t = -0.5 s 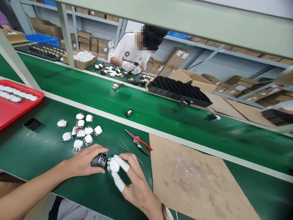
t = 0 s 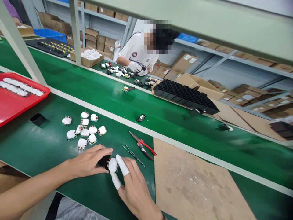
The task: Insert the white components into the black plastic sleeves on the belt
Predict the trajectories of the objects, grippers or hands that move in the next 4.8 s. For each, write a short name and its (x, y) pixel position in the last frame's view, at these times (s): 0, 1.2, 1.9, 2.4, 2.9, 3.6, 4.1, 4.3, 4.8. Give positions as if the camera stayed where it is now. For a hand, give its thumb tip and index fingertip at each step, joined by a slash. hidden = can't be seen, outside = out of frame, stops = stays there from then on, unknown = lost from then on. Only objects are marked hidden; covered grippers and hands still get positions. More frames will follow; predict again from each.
black plastic sleeve: (104, 161) (115, 157) (106, 157) (112, 157) (125, 113) (115, 101) stops
white circuit component: (112, 164) (119, 160) (112, 155) (116, 154) (129, 111) (116, 99) stops
black plastic sleeve: (38, 119) (38, 119) (38, 119) (38, 119) (38, 119) (38, 119) (54, 120) (90, 141) (105, 155)
white circuit component: (102, 130) (102, 130) (102, 130) (102, 130) (102, 130) (102, 130) (108, 141) (112, 149) (123, 158)
left hand: (107, 170)/(113, 150) (108, 170)/(115, 149) (106, 168)/(112, 154) (107, 165)/(107, 168) (107, 118)/(106, 119) (46, 118)/(43, 107) (60, 127)/(58, 114) (90, 148)/(96, 135) (108, 164)/(112, 143)
right hand: (121, 173)/(116, 155) (125, 175)/(116, 169) (114, 172)/(110, 159) (118, 166)/(113, 155) (143, 156)/(133, 148) (124, 152)/(117, 142) (110, 144)/(108, 141) (113, 151)/(113, 144) (126, 162)/(124, 152)

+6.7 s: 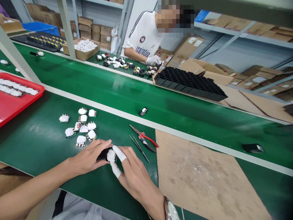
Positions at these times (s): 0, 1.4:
black plastic sleeve: (103, 155) (109, 155)
left hand: (107, 159)/(112, 141) (107, 160)/(108, 162)
right hand: (119, 162)/(112, 148) (126, 150)/(121, 142)

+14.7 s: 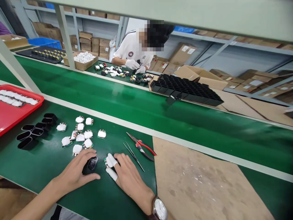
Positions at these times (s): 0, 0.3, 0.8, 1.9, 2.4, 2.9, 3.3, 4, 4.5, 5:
black plastic sleeve: (90, 165) (92, 163) (92, 169) (100, 163) (100, 162) (100, 162) (100, 162) (99, 164) (100, 161) (101, 161)
white circuit component: (110, 161) (109, 162) (110, 163) (107, 167) (108, 165) (107, 164) (107, 164) (106, 163) (104, 159) (104, 160)
metal tweezers: (134, 156) (134, 156) (134, 156) (134, 156) (134, 156) (134, 156) (134, 156) (134, 156) (129, 150) (113, 162)
left hand: (97, 174)/(96, 156) (95, 174)/(96, 151) (95, 182)/(97, 154) (97, 166)/(107, 149) (98, 166)/(106, 149) (100, 166)/(106, 149) (100, 166)/(106, 150) (100, 169)/(107, 153) (97, 167)/(101, 161) (96, 166)/(97, 168)
right hand: (110, 166)/(109, 160) (114, 167)/(111, 152) (114, 170)/(110, 158) (114, 176)/(109, 161) (113, 173)/(109, 158) (112, 172)/(109, 157) (113, 172)/(109, 156) (107, 173)/(104, 165) (131, 159)/(129, 148) (124, 171)/(119, 177)

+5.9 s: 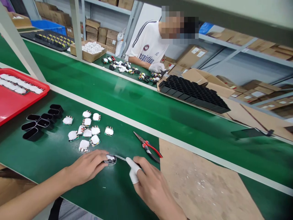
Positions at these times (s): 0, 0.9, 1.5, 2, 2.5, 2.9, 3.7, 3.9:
black plastic sleeve: (109, 160) (111, 164) (112, 163) (112, 162) (113, 161) (117, 143) (103, 98) (104, 100)
metal tweezers: (125, 159) (126, 165) (124, 167) (137, 158) (144, 162) stops
left hand: (105, 163)/(108, 160) (112, 173)/(112, 163) (108, 168)/(112, 162) (108, 168)/(115, 160) (111, 158)/(111, 156) (115, 142)/(111, 135) (104, 101)/(104, 98) (102, 102)/(102, 97)
right hand: (138, 170)/(133, 176) (140, 179)/(131, 181) (135, 181)/(129, 186) (145, 167)/(140, 166) (114, 172)/(118, 149) (118, 176)/(118, 161) (118, 177)/(120, 182) (118, 178)/(118, 179)

